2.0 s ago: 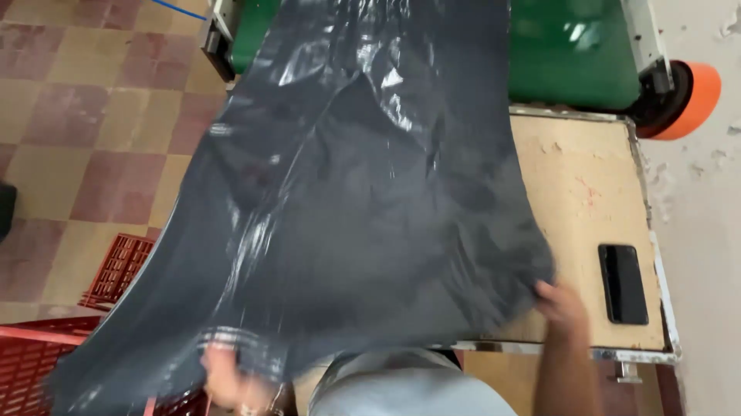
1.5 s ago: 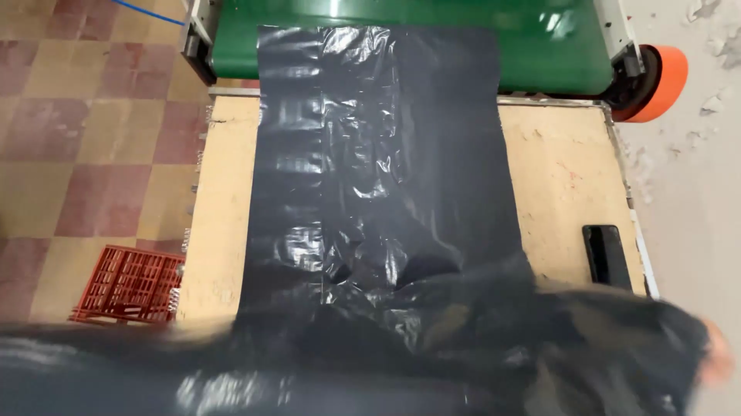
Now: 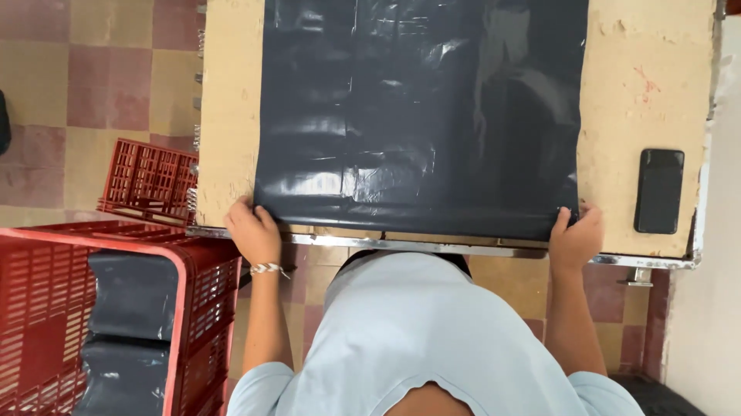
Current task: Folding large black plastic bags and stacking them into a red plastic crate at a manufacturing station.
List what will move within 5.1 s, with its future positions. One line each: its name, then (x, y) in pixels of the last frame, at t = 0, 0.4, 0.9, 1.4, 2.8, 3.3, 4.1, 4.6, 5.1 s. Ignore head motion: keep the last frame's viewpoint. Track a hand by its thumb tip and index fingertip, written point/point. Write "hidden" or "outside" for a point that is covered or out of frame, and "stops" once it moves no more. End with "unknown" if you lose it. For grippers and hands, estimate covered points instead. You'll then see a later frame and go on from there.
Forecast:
bunch of large black plastic bags: (419, 98) (420, 106) (427, 78) (423, 81) (421, 117) (427, 129) (429, 141) (421, 156) (427, 154)
left hand: (260, 208)/(253, 199) (368, 210)/(358, 172) (373, 126)/(360, 91) (375, 49)/(356, 14) (247, 49)/(251, 34) (349, 45)/(344, 13) (274, 156)/(276, 147) (360, 199)/(342, 169) (331, 159)/(305, 128)
right hand: (563, 208)/(580, 208) (436, 218)/(445, 183) (461, 131)/(478, 95) (518, 23)/outside (598, 80)/(578, 78) (502, 62)/(515, 25) (601, 177)/(602, 170) (478, 204)/(489, 186) (480, 170)/(511, 142)

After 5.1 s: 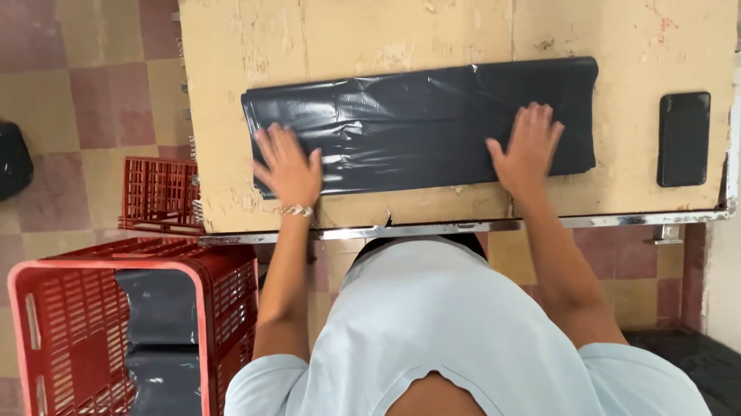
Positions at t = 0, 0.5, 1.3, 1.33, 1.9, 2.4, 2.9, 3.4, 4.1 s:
bunch of large black plastic bags: (421, 127) (431, 129) (471, 176) (471, 175) (531, 140) (529, 160) outside outside outside
left hand: (324, 146)/(293, 118) (342, 146)/(317, 109) (420, 151)/(414, 171) (421, 137)/(417, 167) (426, 132)/(413, 137) (510, 100)/(508, 79) (289, 302)/(261, 283) outside (163, 409)/outside
right hand: (480, 136)/(510, 101) (496, 95)/(530, 59) (421, 221)/(417, 223) (428, 217)/(425, 228) (490, 207)/(483, 202) (537, 186)/(536, 178) (375, 184)/(369, 165) (45, 412)/(15, 407) (164, 374)/(160, 352)

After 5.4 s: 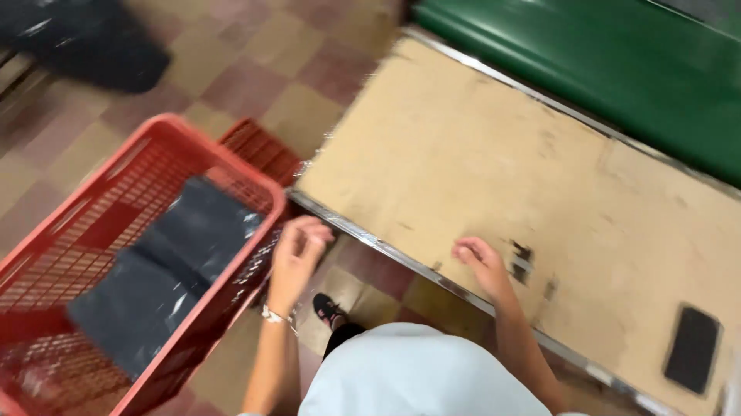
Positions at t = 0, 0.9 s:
left hand: (318, 239)/(316, 221) (467, 224)/(464, 216)
right hand: (462, 250)/(457, 242) (578, 262)/(596, 259)

